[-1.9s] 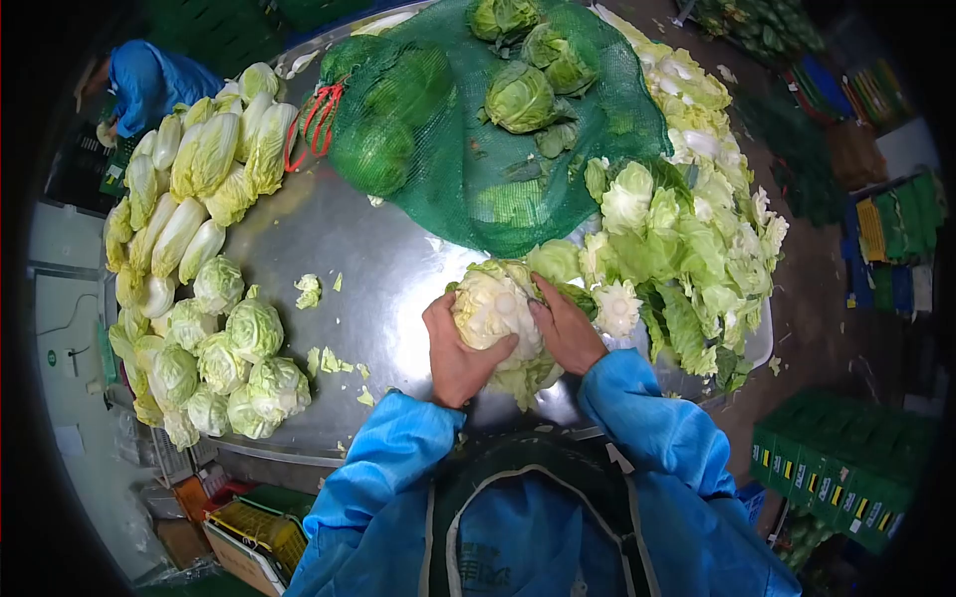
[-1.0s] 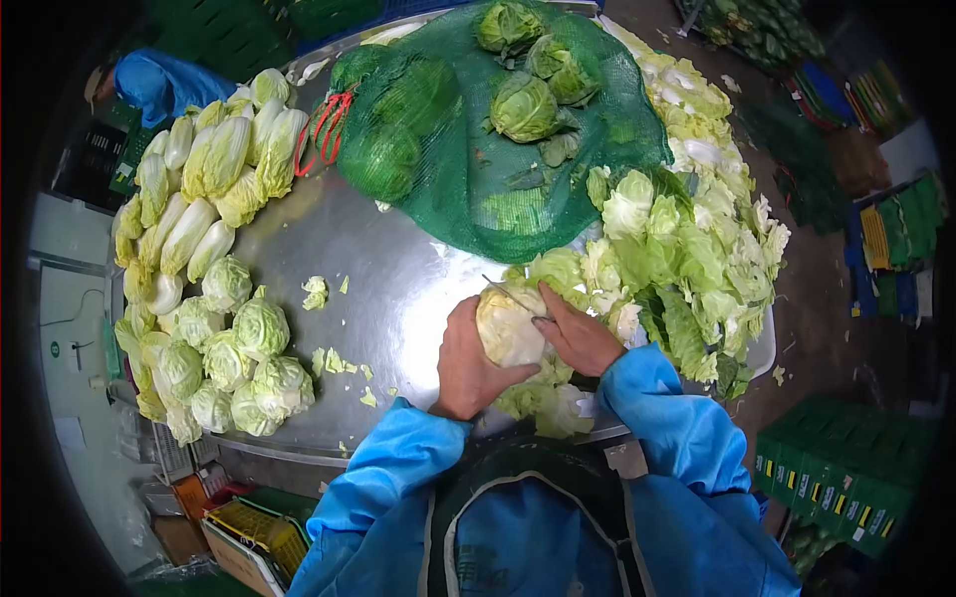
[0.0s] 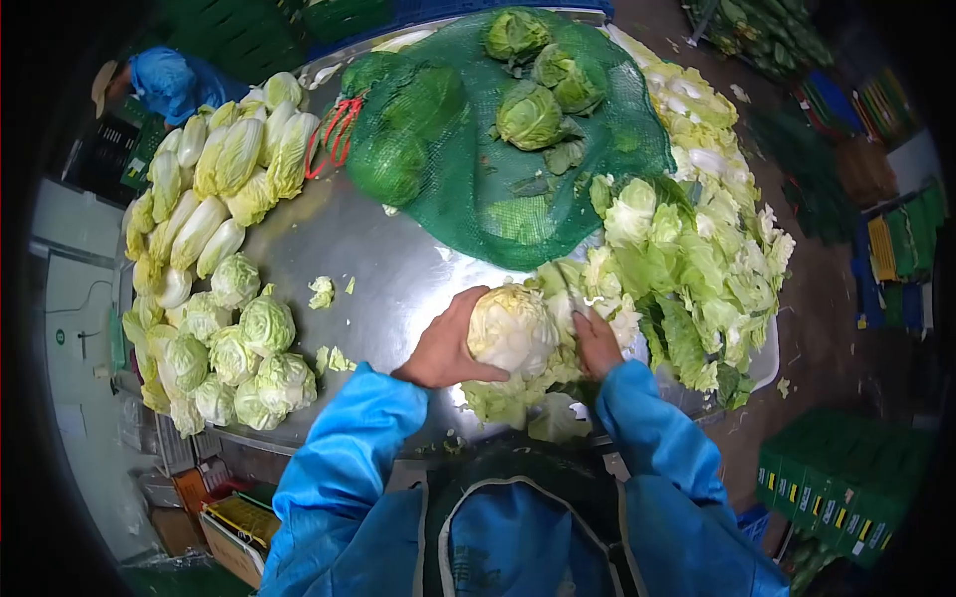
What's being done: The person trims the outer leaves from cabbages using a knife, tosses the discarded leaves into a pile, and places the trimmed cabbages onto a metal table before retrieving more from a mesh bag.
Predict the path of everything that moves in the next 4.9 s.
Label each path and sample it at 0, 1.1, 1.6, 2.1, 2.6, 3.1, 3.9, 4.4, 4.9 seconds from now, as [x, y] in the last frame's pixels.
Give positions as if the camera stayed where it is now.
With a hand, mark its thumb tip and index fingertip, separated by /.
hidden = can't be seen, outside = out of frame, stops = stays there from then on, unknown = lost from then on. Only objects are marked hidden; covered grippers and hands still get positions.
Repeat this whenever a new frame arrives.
large pale cabbage: [511, 328] [519, 329] [495, 345] [503, 340] [484, 352] [486, 327] [498, 328] [505, 334] [507, 341]
small knife: [577, 298] [551, 290] [552, 293] [552, 297] [553, 302] [488, 331] [536, 300] [537, 269] [522, 275]
bunch of loose outer cabbage leaves: [538, 381] [538, 381] [538, 381] [538, 381] [538, 381] [538, 381] [538, 381] [512, 292] [508, 296]
left hand: [505, 377]/[489, 291] [519, 363]/[489, 293] [513, 380]/[454, 321] [508, 381]/[467, 311] [496, 394]/[426, 341] [515, 362]/[448, 311] [523, 358]/[463, 304] [519, 369]/[476, 298] [526, 365]/[482, 310]
right hand: [571, 317]/[575, 310] [548, 304]/[562, 287] [555, 350]/[568, 302] [528, 293]/[535, 279] [552, 315]/[559, 293] [524, 350]/[519, 300] [525, 326]/[550, 275] [512, 283]/[529, 268] [505, 296]/[524, 276]

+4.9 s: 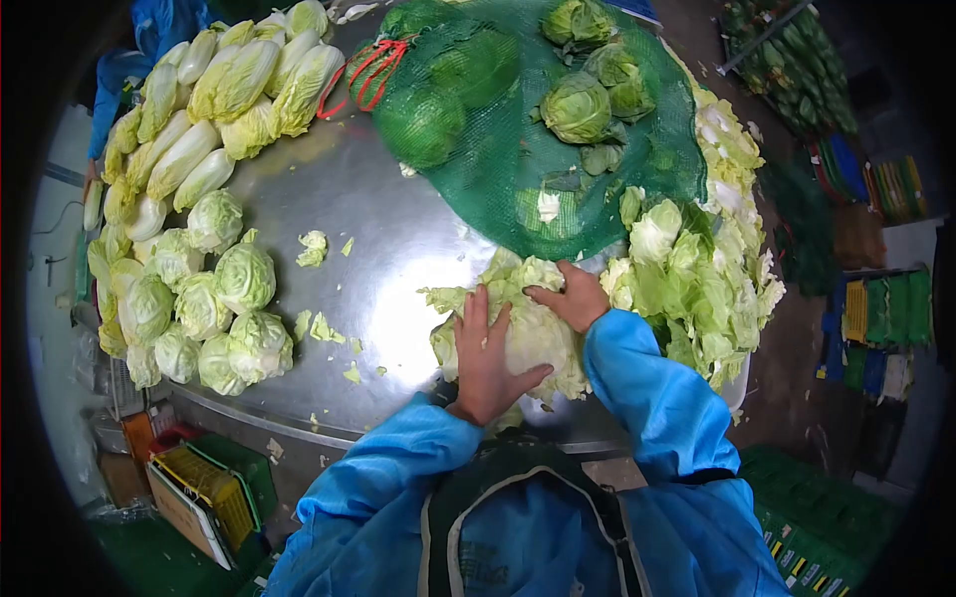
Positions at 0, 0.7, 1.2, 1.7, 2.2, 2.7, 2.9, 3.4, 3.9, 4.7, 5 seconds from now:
large pale cabbage: [523, 340] [505, 367] [496, 386] [476, 400] [480, 389] [461, 380] [464, 383] [406, 319] [454, 349] [515, 358] [534, 340]
small knife: [545, 273] [521, 277] [509, 285] [549, 334] [549, 318] [550, 300] [503, 307] [653, 255] [483, 297] [573, 343] [592, 312]
bunch of loose outer cabbage leaves: [526, 291] [529, 328] [532, 349] [524, 365] [523, 373] [523, 341] [519, 352] [558, 334] [613, 320] stops
left hand: [541, 370]/[509, 307] [528, 396]/[516, 344] [515, 404]/[504, 367] [483, 435]/[466, 403] [494, 441]/[491, 378] [467, 430]/[461, 364] [468, 426]/[460, 365] [365, 332]/[388, 311] [418, 343]/[443, 323] [484, 375]/[493, 379] [520, 382]/[510, 306]
right hand: [527, 292]/[546, 273] [517, 319]/[534, 305] [509, 330]/[526, 313] [539, 346]/[547, 331] [515, 404]/[526, 368] [543, 351]/[553, 326] [522, 364]/[527, 333] [617, 311]/[647, 271] [489, 360]/[496, 312] [542, 372]/[560, 332] [564, 347]/[580, 320]

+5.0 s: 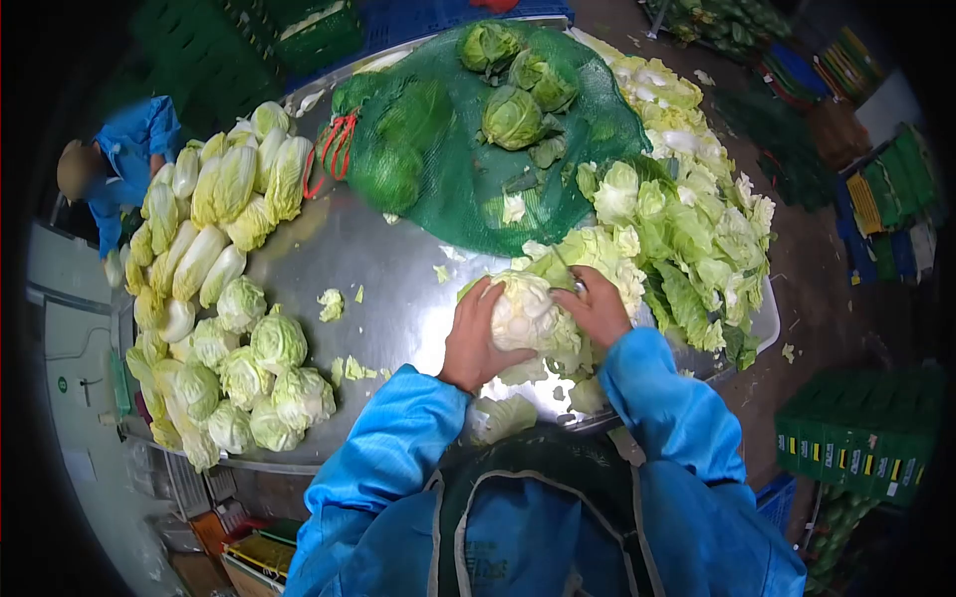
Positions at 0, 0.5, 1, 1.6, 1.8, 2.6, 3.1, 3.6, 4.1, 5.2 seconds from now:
large pale cabbage: [524, 312] [527, 282] [514, 299] [465, 315] [460, 305] [471, 317] [486, 374] [456, 337] [452, 328] [426, 360]
small knife: [568, 272] [533, 290] [592, 248] [511, 267] [475, 276] [499, 274] [491, 244] [536, 255] [526, 265] [461, 285]
left hand: [526, 353]/[491, 287] [539, 318]/[495, 259] [517, 341]/[476, 281] [438, 302]/[453, 306] [456, 297]/[436, 315] [427, 320]/[436, 302] [424, 333]/[492, 329] [442, 325]/[471, 308] [429, 330]/[478, 312] [380, 354]/[432, 329]
right hand: [552, 309]/[562, 284] [550, 319]/[565, 286] [597, 256]/[586, 269] [511, 325]/[531, 270] [475, 322]/[485, 277] [507, 301]/[511, 264] [504, 306]/[494, 271] [533, 329]/[530, 288] [520, 325]/[528, 322] [471, 363]/[463, 305]

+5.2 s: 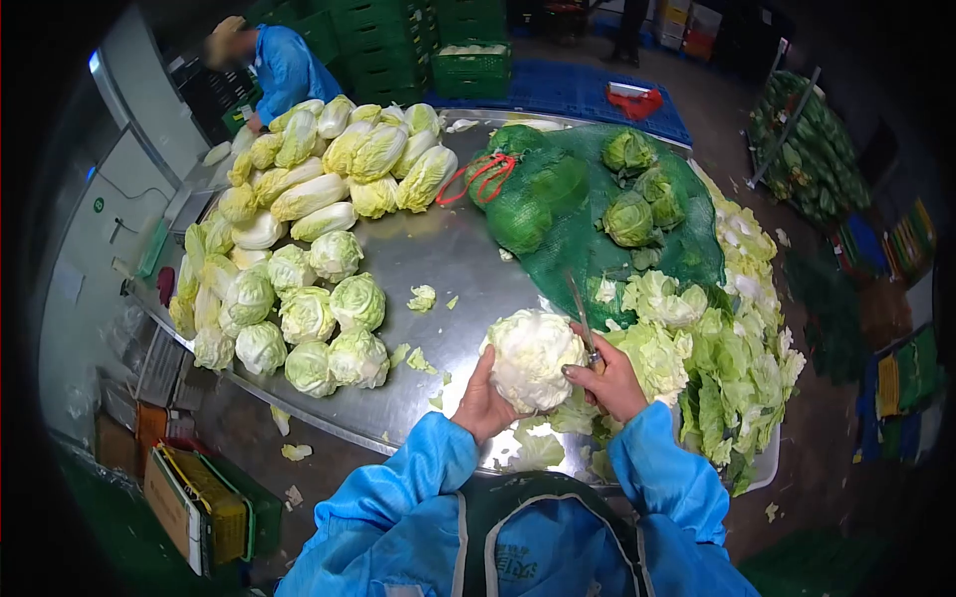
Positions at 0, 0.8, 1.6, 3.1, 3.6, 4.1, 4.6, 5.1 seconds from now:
large pale cabbage: [535, 360] [474, 347] [365, 333] [398, 410] stops
small knife: [583, 316] [509, 330] [446, 343] [523, 391] hidden hidden hidden hidden
trimmed round cabbage: [358, 360] [358, 360] [358, 360] [358, 360] [359, 350] [378, 357] stops
trimmed round cabbage: [311, 367] [311, 367] [311, 367] [311, 367] [311, 367] [314, 369] [331, 368] [331, 368]
left hand: [490, 343]/[532, 346] [465, 356]/[435, 331] [356, 347]/[322, 334] [402, 442]/[376, 396] [346, 398]/[322, 358] [312, 374]/[296, 346] [304, 331]/[281, 306] [294, 334]/[284, 305]
right hand: [567, 376]/[573, 333] [493, 369]/[511, 357] [422, 366]/[433, 325] [531, 419]/[539, 411] [353, 362]/[349, 322] [322, 316]/[329, 287] [302, 300]/[315, 252] [241, 259]/[250, 249]

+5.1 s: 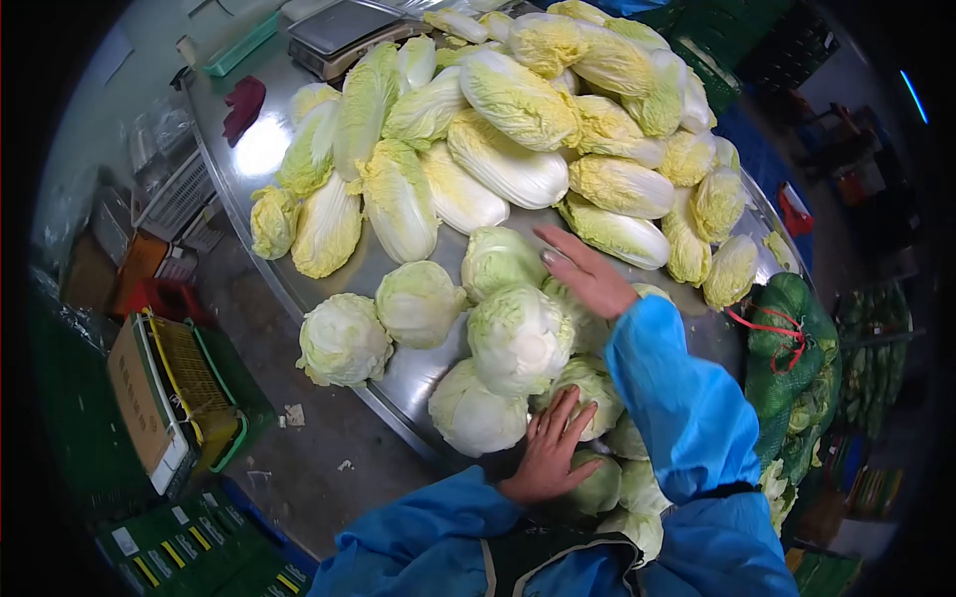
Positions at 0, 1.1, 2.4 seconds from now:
bunch of loose outer cabbage leaves: [729, 522] [729, 522] [758, 521]
left hand: [598, 461]/[591, 404] [473, 439]/[411, 375] [729, 569]/[738, 551]
right hand: [542, 265]/[538, 232] [685, 407]/[722, 363] [733, 543]/[730, 543]

